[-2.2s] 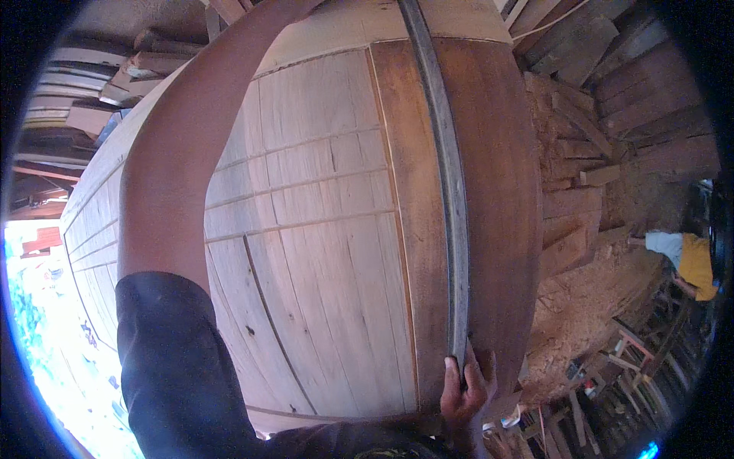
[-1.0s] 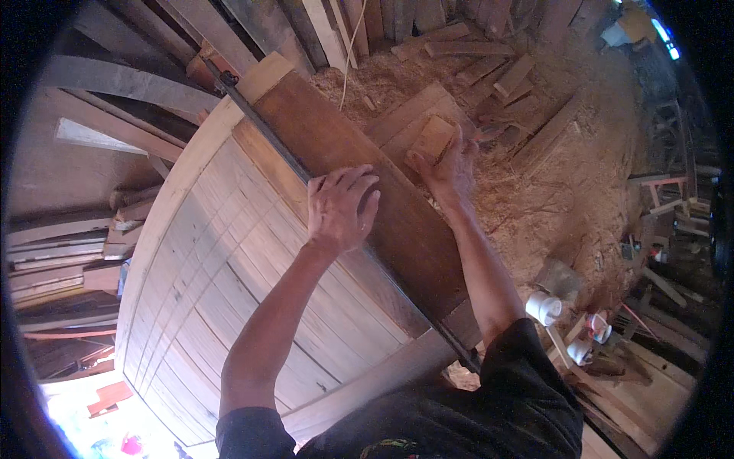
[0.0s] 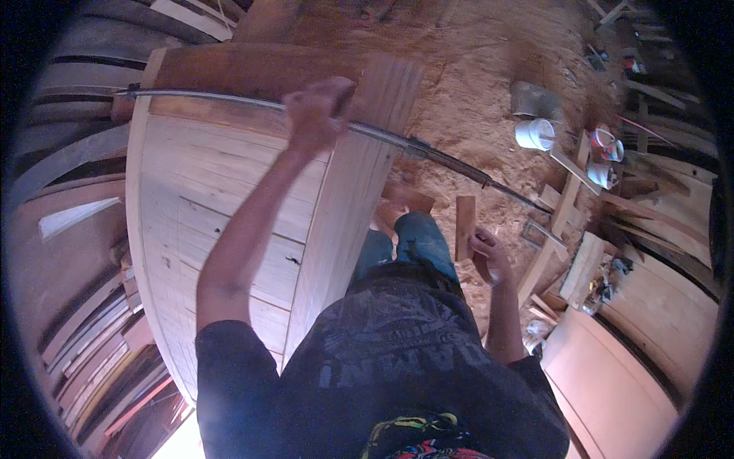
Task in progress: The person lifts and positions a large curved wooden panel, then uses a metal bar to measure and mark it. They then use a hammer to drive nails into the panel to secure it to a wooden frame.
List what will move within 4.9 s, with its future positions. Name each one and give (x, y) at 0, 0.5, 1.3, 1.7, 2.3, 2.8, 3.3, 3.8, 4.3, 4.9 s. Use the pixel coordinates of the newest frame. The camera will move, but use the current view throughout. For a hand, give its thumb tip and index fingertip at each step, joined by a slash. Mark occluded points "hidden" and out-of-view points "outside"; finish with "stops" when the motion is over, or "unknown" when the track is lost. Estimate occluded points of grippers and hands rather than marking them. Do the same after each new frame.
long metal bar clamp: (358, 127) (344, 133) (357, 136) (354, 136) (350, 136) (357, 137) (347, 132) (347, 136) (347, 137) (340, 147)
small wooden block: (464, 226) (407, 170) (393, 137) (387, 130) (381, 128) hidden hidden hidden hidden hidden
left hand: (354, 103)/(343, 82) (378, 163)/(398, 123) (379, 168)/(398, 112) (378, 165)/(399, 107) (367, 164)/(394, 108) (375, 164)/(402, 108) (383, 166)/(406, 111) (384, 170)/(407, 112) (386, 168)/(402, 127) (401, 163)/(401, 163)
right hand: (474, 235)/(468, 222) (421, 160)/(418, 147) (388, 144)/(374, 134) (380, 144)/(370, 133) (499, 209)/(508, 197) (515, 194)/(499, 201) (512, 206)/(496, 208) (510, 240)/(523, 206) (519, 185)/(509, 203) (514, 196)/(516, 200)

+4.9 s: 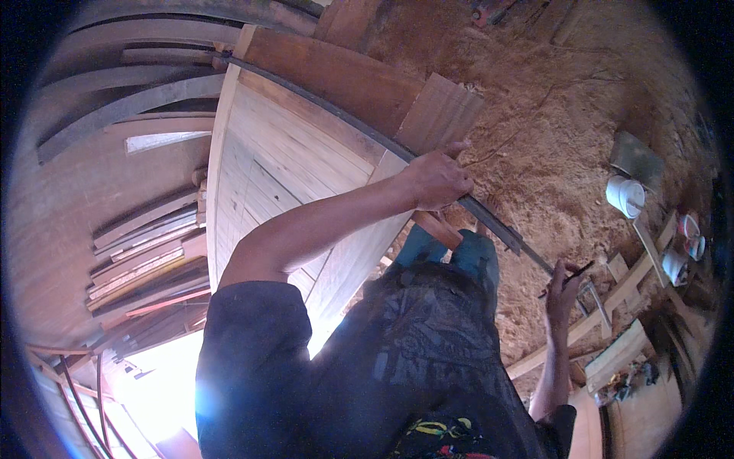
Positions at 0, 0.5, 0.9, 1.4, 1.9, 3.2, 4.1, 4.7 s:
long metal bar clamp: (404, 154) (400, 148) (407, 141) (406, 140) (398, 144) (402, 149) (389, 149) (401, 154)
left hand: (453, 189)/(454, 189) (445, 195)/(453, 185) (448, 188)/(456, 177) (449, 187)/(457, 175) (436, 187)/(456, 176) (400, 179)/(452, 163) (438, 192)/(461, 179) (452, 192)/(458, 186)
right hand: (562, 263)/(565, 266) (561, 260)/(556, 254) (562, 277)/(570, 264) (562, 283)/(574, 264) (553, 283)/(565, 270) (560, 247)/(539, 266) (556, 260)/(555, 267) (556, 270)/(554, 282)

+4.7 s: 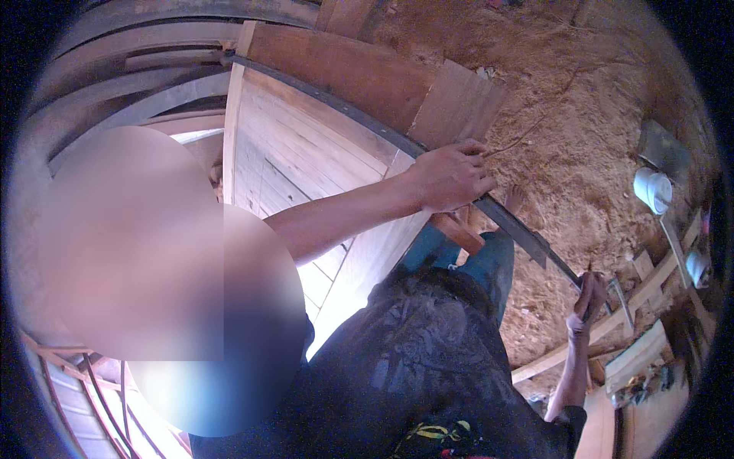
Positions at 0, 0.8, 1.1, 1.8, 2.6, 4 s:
long metal bar clamp: (415, 150) (430, 153) (407, 141) (402, 188) (422, 185) (432, 118)
left hand: (472, 191)/(479, 185) (477, 195)/(485, 185) (467, 194)/(480, 177) (490, 239)/(502, 224) (497, 237)/(508, 224) (563, 285)/(549, 254)
right hand: (582, 276)/(579, 287) (585, 272)/(592, 281) (586, 278)/(609, 268) (582, 290)/(570, 301) (582, 277)/(586, 281) (609, 256)/(609, 238)

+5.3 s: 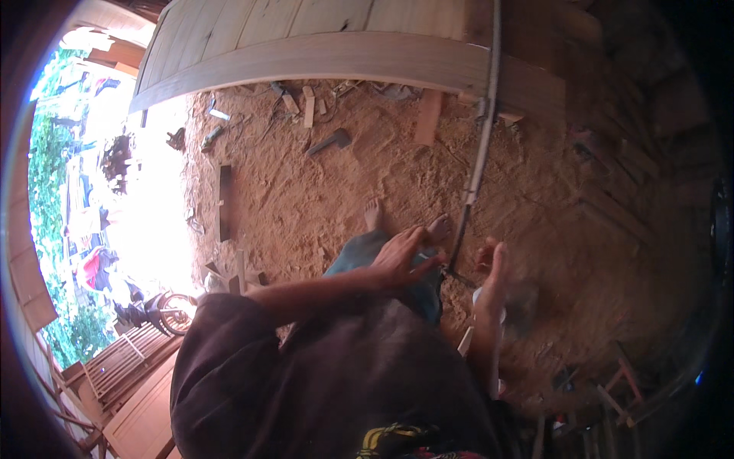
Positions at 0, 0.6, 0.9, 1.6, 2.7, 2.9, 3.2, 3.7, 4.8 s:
long metal bar clamp: (494, 69) (512, 68) (501, 70) (484, 70) (532, 40) (532, 40) (532, 40) (532, 40) hidden
dark mallet: (330, 142) (330, 142) (330, 142) (330, 142) (330, 142) (330, 142) (330, 142) (330, 142) (324, 163)
left hand: (446, 265)/(441, 250) (455, 284)/(432, 283) (469, 283)/(449, 288) (434, 274)/(428, 279) (275, 255)/(279, 258) (302, 250)/(308, 255) (281, 239)/(288, 245) (306, 231)/(302, 235) (290, 224)/(287, 225)
right hand: (498, 243)/(487, 236) (492, 243)/(493, 242) (477, 233)/(480, 237) (432, 219)/(427, 222) (295, 136)/(303, 138) (278, 151)/(284, 155) (288, 144)/(293, 147) (340, 158)/(350, 165) (331, 169)/(341, 170)

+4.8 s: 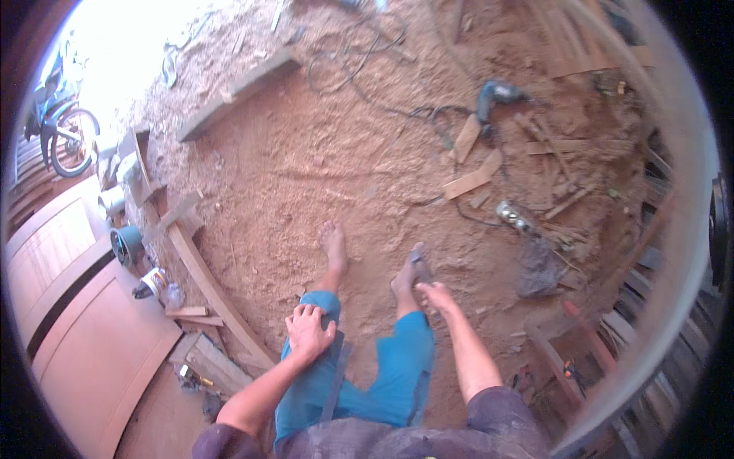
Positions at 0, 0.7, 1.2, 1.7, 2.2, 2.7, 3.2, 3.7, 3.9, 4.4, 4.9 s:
dark mallet: (422, 272) (598, 214) hidden hidden hidden hidden hidden hidden hidden hidden hidden
left hand: (331, 325)/(323, 312) (227, 242)/(235, 240) (228, 225)/(235, 222) (204, 137)/(216, 140) (145, 48)/(156, 50) (153, 16)/(163, 23) (158, 12)/(168, 19) outside/(173, 4) (162, 0)/(173, 8) (168, 8)/(181, 19) (169, 2)/(181, 12)
right hand: (419, 284)/(422, 290) (449, 376)/(527, 277) (648, 80)/(657, 101) unknown

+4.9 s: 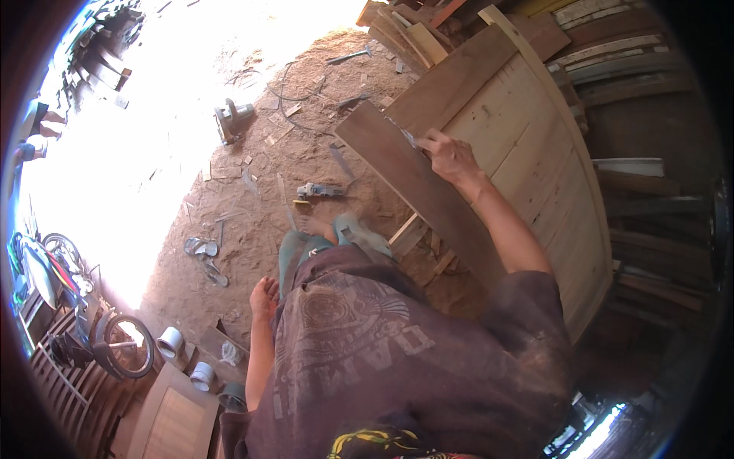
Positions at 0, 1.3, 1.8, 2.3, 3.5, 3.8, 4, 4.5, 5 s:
left hand: (262, 277)/(267, 275) (273, 281)/(278, 280) (241, 269)/(246, 266) (259, 281)/(265, 278) (188, 148)/(194, 154) (207, 146)/(212, 144) (208, 112)/(214, 117) (207, 78)/(212, 85) (212, 101)/(217, 101)
right hand: (434, 147)/(421, 143) (449, 162)/(434, 153) (428, 158)/(423, 149) (359, 148)/(371, 128) (398, 139)/(394, 129) (388, 141)/(407, 140) (368, 139)/(395, 152) (356, 132)/(396, 128) (374, 132)/(396, 155)

